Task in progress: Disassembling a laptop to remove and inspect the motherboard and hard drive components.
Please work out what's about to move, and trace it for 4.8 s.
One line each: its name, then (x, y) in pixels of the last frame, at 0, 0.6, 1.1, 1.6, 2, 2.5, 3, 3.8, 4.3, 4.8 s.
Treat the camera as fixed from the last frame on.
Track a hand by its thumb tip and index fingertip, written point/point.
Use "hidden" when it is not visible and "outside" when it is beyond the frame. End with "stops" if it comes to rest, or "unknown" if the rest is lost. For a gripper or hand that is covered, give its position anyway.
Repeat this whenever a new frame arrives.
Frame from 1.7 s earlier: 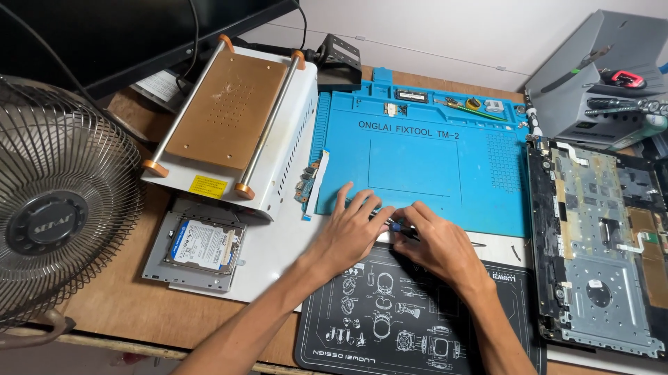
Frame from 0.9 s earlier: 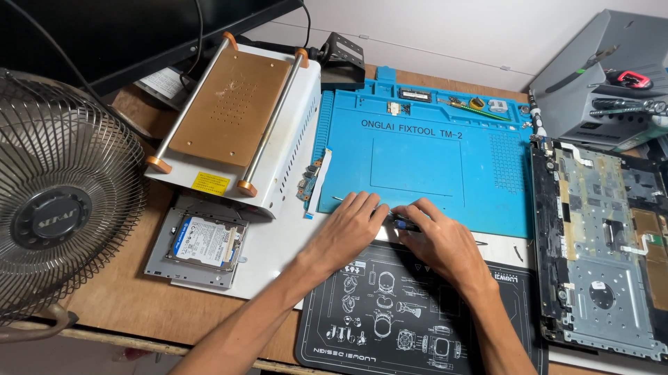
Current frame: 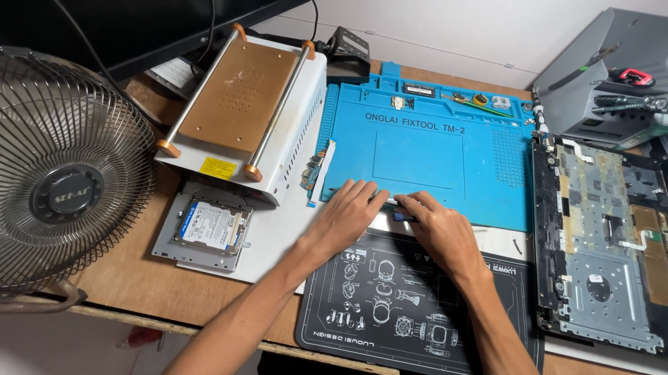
blue-capped precision screwdriver: (410, 219) (372, 231) (335, 240) (352, 241) (565, 270) outside outside (667, 323) outside (656, 336)
bunch of tweezers and small brush: (390, 205) (357, 223) (317, 238) (326, 243) (353, 245) stops
laptop top case with metal plate: (605, 242) (605, 242) (605, 242) (605, 242) (605, 242) (600, 243) (571, 228) (511, 199) (505, 204) (479, 201)
left hand: (362, 205)/(380, 199) (335, 212)/(342, 222) (305, 229)/(310, 233) (321, 251)/(330, 225) (458, 277)/(468, 245) (568, 251)/(544, 238) (512, 219)/(513, 213) (449, 198)/(450, 184) (431, 197)/(433, 184) (397, 187)/(401, 174)
right hand: (413, 221)/(398, 202) (380, 236)/(366, 218) (342, 246)/(333, 234) (343, 251)/(346, 232) (544, 265)/(547, 255) (658, 324)/outside outside (637, 300)/(655, 294) (655, 304)/(658, 309) (666, 299)/outside

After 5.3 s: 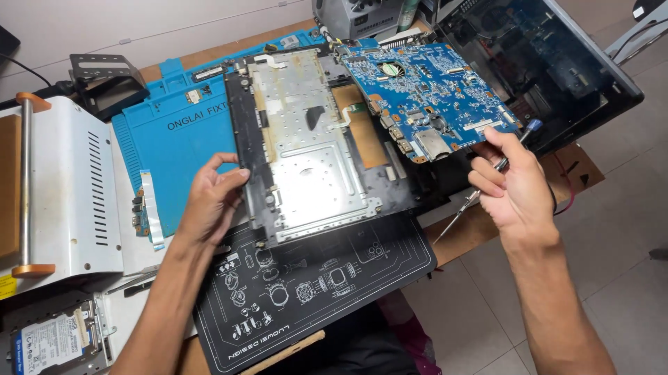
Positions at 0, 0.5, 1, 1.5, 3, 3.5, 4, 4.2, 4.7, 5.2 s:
blue-capped precision screwdriver: (493, 177) (481, 201) (478, 191) (408, 165) (293, 109) (292, 123) (291, 133) hidden hidden hidden
laptop top case with metal plate: (318, 141) (376, 86) (382, 75) (402, 115) stops
blue motherboard with fan: (426, 97) (426, 121) (395, 103) (174, 118) (91, 112) (98, 122) (101, 123) (97, 124) (57, 181) (132, 202)
left hand: (249, 174)/(241, 164) (335, 154)/(331, 141) (350, 161)/(355, 124) (273, 163)/(208, 118) (182, 175)/(190, 175) (184, 177)/(191, 174) (184, 177)/(189, 170) (181, 176)/(186, 171) (158, 170)/(172, 191) (129, 179)/(187, 180)
right hand: (488, 130)/(503, 153) (461, 166)/(485, 187) (457, 158)/(482, 182) (389, 131)/(413, 154) (276, 107)/(272, 94) (284, 164)/(278, 161) (272, 163)/(272, 170) (283, 130)/(265, 124) (265, 81)/(237, 91) (299, 125)/(284, 125)

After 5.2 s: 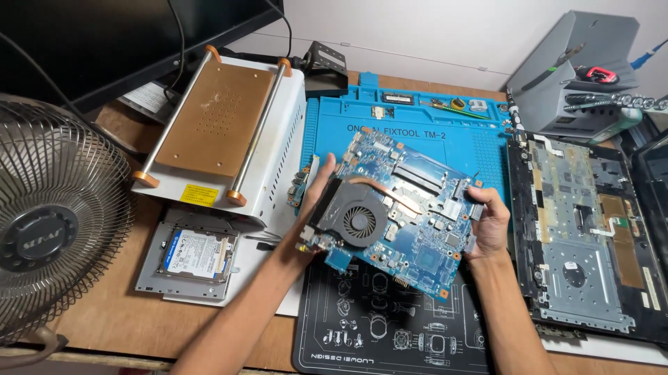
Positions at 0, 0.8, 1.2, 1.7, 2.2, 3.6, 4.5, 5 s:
blue motherboard with fan: (397, 211) (375, 176) (366, 177) (359, 175) (353, 169) (360, 169) stops
black RAM stick: (398, 98) (398, 98) (398, 98) (398, 98) (397, 97) (460, 161) (438, 156) (434, 156)
left hand: (329, 165)/(365, 187) (344, 195)/(333, 174) (353, 199)/(328, 165) (350, 198)/(323, 166) (345, 196)/(322, 162) (346, 197)/(332, 171) (350, 190)/(338, 165) (353, 189)/(336, 162)
right hand: (475, 188)/(455, 180) (438, 183)/(428, 171) (438, 166)/(437, 161) (397, 106)/(415, 106) (389, 98)/(410, 109) (468, 159)/(470, 152) (440, 167)/(439, 153) (441, 168)/(437, 157)

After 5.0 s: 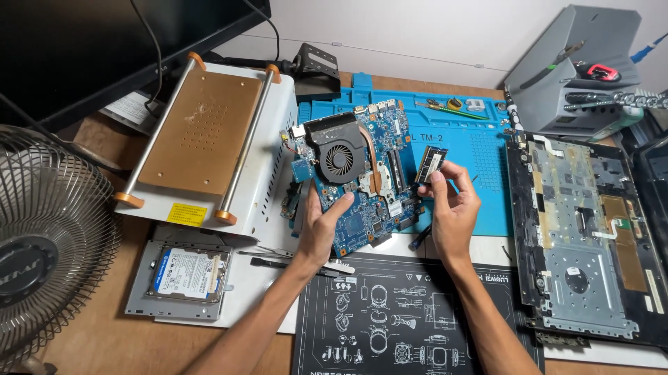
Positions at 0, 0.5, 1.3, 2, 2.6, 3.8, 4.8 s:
black RAM stick: (430, 166) (432, 166) (424, 169) (420, 169) (417, 168) stops
left hand: (346, 199)/(329, 170) (352, 197)/(333, 167) (356, 197)/(347, 171) (357, 198)/(346, 172) (356, 200)/(344, 171) (363, 200)/(346, 167) (360, 207)/(352, 177)
right hand: (438, 174)/(434, 163) (439, 173)/(443, 159) (433, 174)/(435, 158) (431, 174)/(431, 156) (421, 176)/(428, 159) (403, 187)/(429, 157) (404, 189)/(427, 159)

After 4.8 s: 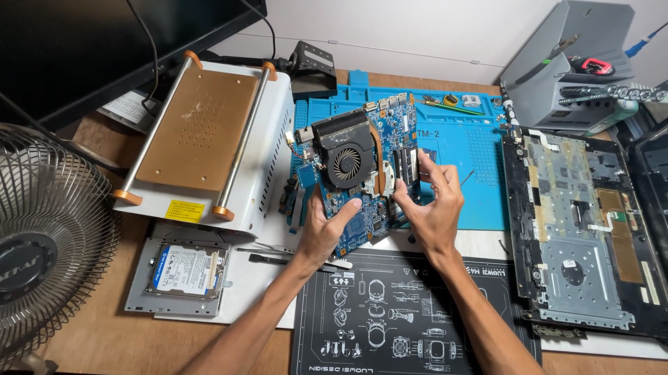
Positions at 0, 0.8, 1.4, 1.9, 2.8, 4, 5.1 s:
blue RAM stick: (429, 161) (429, 161) (421, 165) (438, 153) (428, 158) (410, 162) (406, 166)
left hand: (356, 202)/(348, 172) (351, 201)/(334, 167) (349, 202)/(332, 172) (349, 200)/(331, 168) (352, 199)/(335, 166) (355, 197)/(336, 164) (357, 199)/(340, 166)
right hand: (400, 184)/(422, 154) (445, 167)/(438, 153) (419, 179)/(428, 160) (445, 171)/(446, 155) (436, 168)/(434, 156) (417, 174)/(419, 159) (406, 176)/(418, 154)

